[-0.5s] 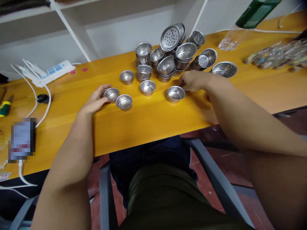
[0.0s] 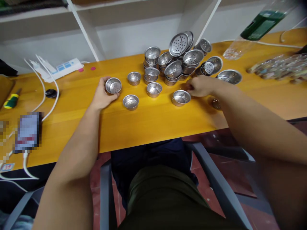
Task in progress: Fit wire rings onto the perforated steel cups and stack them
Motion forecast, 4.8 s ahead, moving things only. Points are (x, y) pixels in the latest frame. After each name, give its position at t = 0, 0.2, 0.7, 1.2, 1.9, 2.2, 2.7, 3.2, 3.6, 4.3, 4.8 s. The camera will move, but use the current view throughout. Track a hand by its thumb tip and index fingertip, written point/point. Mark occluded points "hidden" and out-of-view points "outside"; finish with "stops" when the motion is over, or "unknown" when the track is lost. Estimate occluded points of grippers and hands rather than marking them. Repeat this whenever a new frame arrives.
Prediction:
perforated steel cup: (113, 86) (113, 84) (120, 87) (125, 90) (130, 91) (130, 92) (131, 92) (130, 92) (130, 92) (126, 89) (129, 89)
thin wire ring: hidden hidden (135, 79) (141, 79) (136, 86) (136, 86) (136, 86) (134, 88) (133, 90) (129, 87) (129, 88)
left hand: (121, 96)/(111, 79) (123, 94)/(109, 78) (133, 98)/(118, 77) (136, 98)/(124, 79) (141, 101)/(130, 83) (142, 101)/(130, 82) (141, 102)/(130, 82) (140, 101)/(131, 84) (139, 103)/(132, 84) (136, 98)/(126, 79) (137, 103)/(127, 80)

